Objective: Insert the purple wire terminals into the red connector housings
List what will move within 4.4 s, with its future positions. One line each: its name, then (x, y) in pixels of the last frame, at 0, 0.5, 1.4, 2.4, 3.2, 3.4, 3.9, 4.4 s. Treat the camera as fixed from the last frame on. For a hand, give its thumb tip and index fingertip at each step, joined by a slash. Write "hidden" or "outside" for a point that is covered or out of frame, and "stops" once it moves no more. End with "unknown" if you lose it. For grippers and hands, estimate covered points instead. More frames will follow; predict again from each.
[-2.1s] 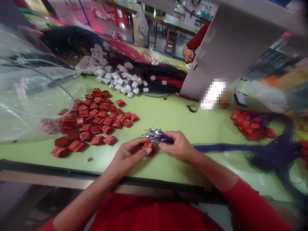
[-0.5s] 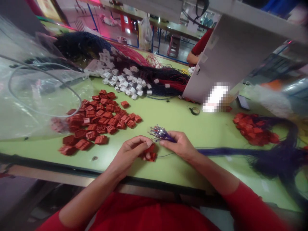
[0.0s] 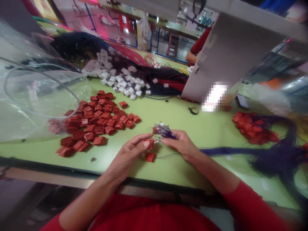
red connector housing: hidden hidden hidden (135, 130) (148, 141) (149, 143) (154, 146) (148, 149)
left hand: (150, 141)/(151, 136) (151, 142)/(150, 136) (157, 151)/(153, 144) (138, 132)/(140, 128) (148, 146)/(151, 136) (150, 147)/(155, 139) (153, 148)/(158, 143) (141, 123)/(137, 121)
right hand: (161, 140)/(158, 137) (162, 140)/(160, 137) (159, 144)/(160, 145) (160, 138)/(163, 141) (163, 142)/(162, 143) (163, 143)/(163, 145) (161, 146)/(161, 147) (162, 133)/(161, 140)

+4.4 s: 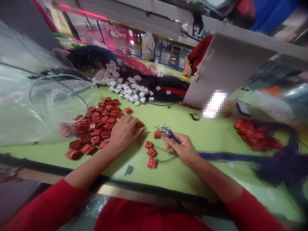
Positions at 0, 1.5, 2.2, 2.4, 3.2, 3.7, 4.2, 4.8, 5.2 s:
bundle of purple wires with metal terminals: (170, 135) (171, 136) (168, 140) (167, 142) (168, 137) (168, 136) (169, 138) (167, 142) (176, 131)
red connector housing: hidden (153, 139) (156, 145) (157, 147) (156, 140) stops
red connector housing: hidden hidden hidden hidden (145, 141) (155, 146) (155, 147) (159, 151) (152, 158)
left hand: (145, 128)/(141, 126) (156, 145)/(154, 137) (159, 149)/(159, 144) (160, 149)/(161, 147) (146, 144)/(144, 138) (155, 150)/(156, 143) (155, 151)/(158, 144) (157, 154)/(164, 148) (128, 154)/(127, 138)
right hand: (165, 138)/(163, 145) (166, 140)/(166, 141) (164, 145)/(165, 147) (163, 147)/(164, 149) (163, 142)/(163, 143) (164, 143)/(166, 143) (166, 146)/(165, 146) (163, 150)/(165, 150) (169, 135)/(170, 138)

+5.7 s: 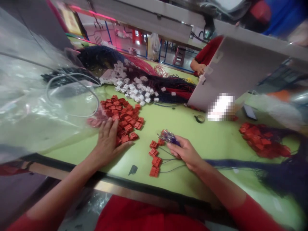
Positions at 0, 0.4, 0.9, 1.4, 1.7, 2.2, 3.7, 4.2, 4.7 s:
clear plastic bag: (53, 119) (64, 121) stops
red connector housing: hidden hidden hidden (142, 132) (149, 135) (154, 144) (161, 161) stops
red connector housing: hidden hidden hidden hidden hidden (133, 134) (152, 139) (157, 144) (156, 147)
left hand: (130, 140)/(120, 119) (151, 143)/(150, 136) (156, 146)/(156, 150) (147, 134)/(139, 134) (152, 138)/(149, 136) (154, 149)/(157, 141) (150, 143)/(150, 134) (156, 143)/(157, 140) (157, 142)/(155, 154)
right hand: (166, 143)/(166, 143) (166, 142)/(166, 143) (163, 146)/(162, 145) (166, 142)/(165, 141) (168, 142)/(168, 142) (168, 146)/(167, 145) (166, 146)/(164, 144) (168, 146)/(167, 144) (168, 149)/(167, 147)

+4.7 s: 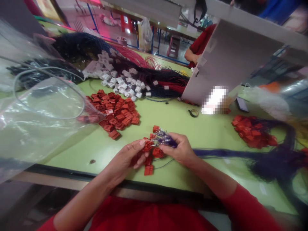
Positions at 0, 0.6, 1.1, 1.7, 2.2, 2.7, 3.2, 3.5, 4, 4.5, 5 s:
bundle of purple wires with metal terminals: (168, 141) (165, 142) (163, 135) (165, 136) (167, 140) (166, 143) (163, 142) (166, 132) (166, 132) (165, 133) (167, 135)
red connector housing: (147, 146) (149, 152) (145, 150) hidden hidden hidden hidden hidden hidden hidden hidden
red connector housing: (114, 134) (114, 134) (114, 133) (144, 144) (147, 145) (145, 146) (149, 148) (145, 149) (145, 149) hidden hidden
red connector housing: hidden hidden hidden hidden hidden hidden hidden hidden (133, 125) (150, 144) (149, 145)
red connector housing: hidden hidden hidden hidden hidden hidden hidden hidden (139, 125) (128, 128) (128, 128)
left hand: (147, 140)/(147, 152) (151, 145)/(149, 154) (116, 137)/(118, 129) (147, 147)/(151, 139) (148, 146)/(149, 143) (149, 147)/(152, 142) (152, 150)/(155, 148) (136, 127)/(139, 122) (140, 129)/(142, 124) (154, 150)/(156, 141) (153, 151)/(153, 141)
right hand: (160, 147)/(159, 145) (158, 148)/(157, 146) (158, 141)/(160, 144) (157, 143)/(155, 138) (159, 147)/(159, 145) (160, 149)/(161, 151) (157, 148)/(157, 147) (160, 137)/(161, 141) (160, 137)/(165, 140) (160, 139)/(164, 141) (162, 142)/(163, 142)

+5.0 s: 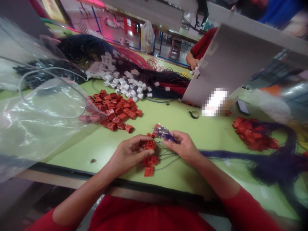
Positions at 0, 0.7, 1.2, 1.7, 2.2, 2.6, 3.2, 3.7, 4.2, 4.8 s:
bundle of purple wires with metal terminals: (167, 135) (165, 141) (168, 136) (164, 135) (165, 137) (165, 141) (166, 142) (164, 141) (166, 131) (168, 132)
red connector housing: (150, 145) (152, 149) (149, 150) (150, 152) hidden hidden hidden hidden hidden hidden
red connector housing: (129, 128) (129, 128) (129, 128) (130, 128) (147, 141) (147, 145) (151, 148) (152, 147) (148, 147) hidden
red connector housing: hidden hidden hidden hidden (136, 121) (136, 121) (136, 121) (136, 121) (136, 121) (148, 141)
left hand: (154, 151)/(153, 142) (155, 152)/(158, 145) (149, 149)/(148, 139) (134, 125)/(128, 124) (147, 146)/(147, 138) (146, 149)/(151, 141) (150, 152)/(156, 145) (152, 149)/(154, 143) (139, 122)/(135, 121) (152, 145)/(152, 136)
right hand: (162, 142)/(164, 143) (162, 148)/(164, 147) (161, 142)/(163, 143) (159, 142)/(161, 145) (160, 143)/(160, 144) (160, 145)/(159, 145) (162, 150)/(161, 148) (160, 145)/(160, 146) (162, 137)/(163, 142) (162, 138)/(164, 139)

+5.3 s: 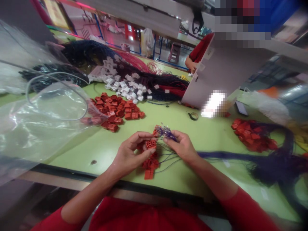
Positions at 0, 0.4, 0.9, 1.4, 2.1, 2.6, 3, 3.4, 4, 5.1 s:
bundle of purple wires with metal terminals: (169, 134) (167, 136) (166, 139) (164, 144) (167, 138) (169, 139) (168, 140) (167, 141) (165, 144) (160, 148)
clear plastic bag: (41, 125) (41, 125) (41, 125) (41, 125) (41, 125) (41, 125) (41, 125) (41, 125) (41, 125) (18, 117)
red connector housing: (151, 144) (151, 145) (153, 148) (154, 150) (149, 146) hidden hidden hidden hidden hidden
red connector housing: hidden hidden hidden hidden (114, 124) (146, 143) (148, 148) (148, 150) (151, 151) (149, 154)
left hand: (154, 148)/(153, 139) (154, 148)/(158, 140) (151, 149)/(158, 142) (157, 151)/(159, 145) (120, 124)/(112, 126) (143, 148)/(142, 139) (148, 153)/(148, 144) (150, 155)/(153, 148) (153, 154)/(155, 149) (80, 100)/(85, 105)
right hand: (162, 139)/(163, 139) (162, 142)/(161, 141) (161, 143)/(162, 144) (159, 146)/(161, 148) (160, 143)/(164, 146) (159, 146)/(160, 144) (160, 147)/(160, 145) (162, 149)/(160, 148) (158, 152)/(155, 148) (154, 155)/(155, 155)

